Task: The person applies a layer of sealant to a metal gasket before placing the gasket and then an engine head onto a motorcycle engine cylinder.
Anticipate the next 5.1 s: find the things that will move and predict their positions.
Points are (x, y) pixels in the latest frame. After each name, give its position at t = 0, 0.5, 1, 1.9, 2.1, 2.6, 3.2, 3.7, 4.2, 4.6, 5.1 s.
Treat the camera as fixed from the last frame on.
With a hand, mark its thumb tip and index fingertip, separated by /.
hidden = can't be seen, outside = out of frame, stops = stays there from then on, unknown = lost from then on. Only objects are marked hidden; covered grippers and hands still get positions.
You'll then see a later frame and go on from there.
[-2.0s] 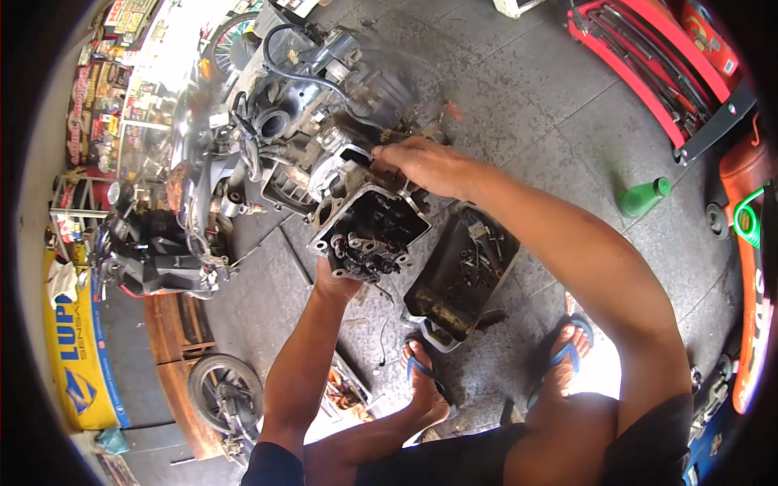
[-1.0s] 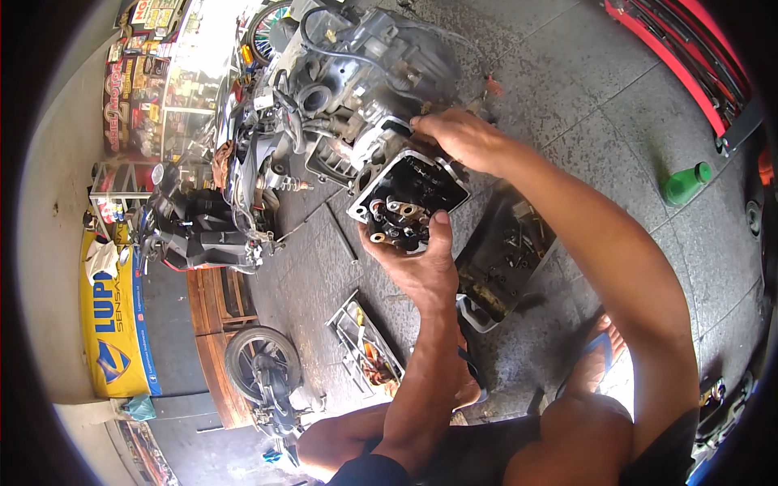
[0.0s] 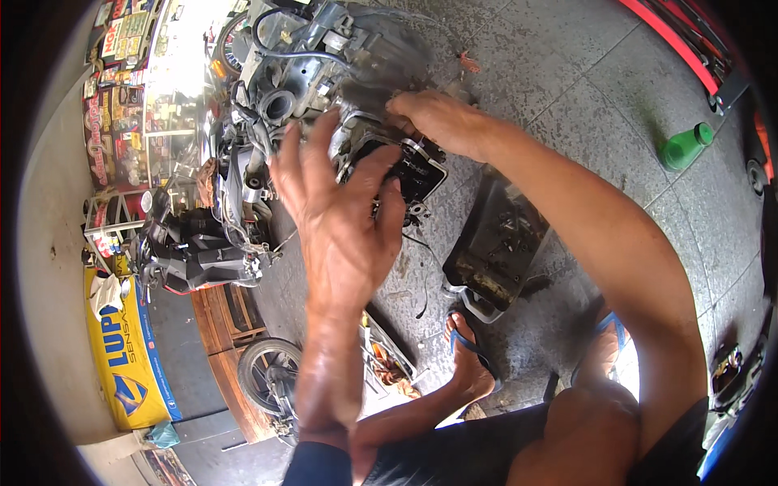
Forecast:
metal engine cylinder head: (401, 173) (409, 186) (401, 193) (379, 187) (376, 186) (373, 173) (368, 173) (372, 170) (377, 178) hidden hidden
left hand: (384, 187)/(389, 156) (401, 158)/(405, 150) (394, 167)/(407, 153) (343, 219)/(407, 180) (337, 212)/(380, 174) (341, 191)/(376, 161) (347, 229)/(381, 215) (383, 213)/(360, 174) (422, 231)/(354, 180) unknown
right hand: (388, 103)/(392, 131) (393, 98)/(376, 125) (421, 181)/(424, 156) (423, 174)/(427, 163) (424, 177)/(427, 168) (427, 181)/(432, 172) (411, 186)/(415, 173) (413, 211)/(412, 186) stops

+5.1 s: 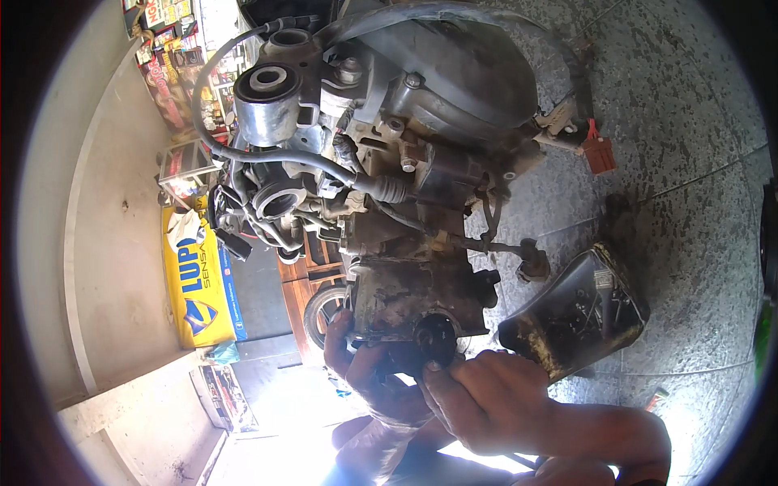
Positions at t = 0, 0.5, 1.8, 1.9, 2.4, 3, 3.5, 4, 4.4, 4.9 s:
right hand: (437, 383)/(436, 368) (432, 393)/(433, 381) (432, 390)/(429, 376) (427, 388)/(426, 378) (421, 392)/(423, 378) (434, 393)/(422, 376) (450, 393)/(436, 352) (503, 383)/(488, 354) (510, 401)/(503, 383) (479, 382)/(479, 366)

